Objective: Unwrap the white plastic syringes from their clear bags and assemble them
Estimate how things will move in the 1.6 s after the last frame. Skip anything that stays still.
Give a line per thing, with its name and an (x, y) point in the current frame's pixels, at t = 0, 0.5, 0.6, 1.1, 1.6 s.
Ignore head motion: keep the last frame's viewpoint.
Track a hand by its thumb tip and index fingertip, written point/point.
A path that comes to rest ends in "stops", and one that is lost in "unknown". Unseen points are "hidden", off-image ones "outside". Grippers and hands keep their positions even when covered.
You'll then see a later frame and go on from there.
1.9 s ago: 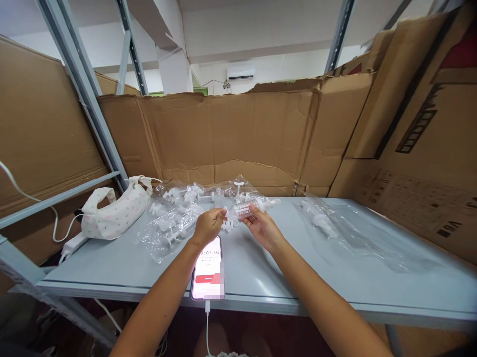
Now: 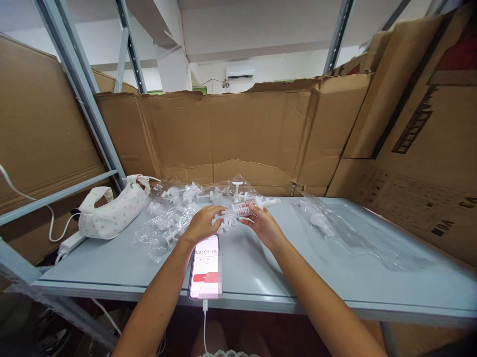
left hand: (223, 221)/(228, 213) (234, 219)/(233, 211) (229, 213)/(232, 211) (225, 209)/(229, 208) (223, 207)/(220, 201)
right hand: (250, 204)/(247, 204) (255, 202)/(241, 201) (253, 203)/(241, 203) (253, 204)/(247, 201) (262, 198)/(256, 196)

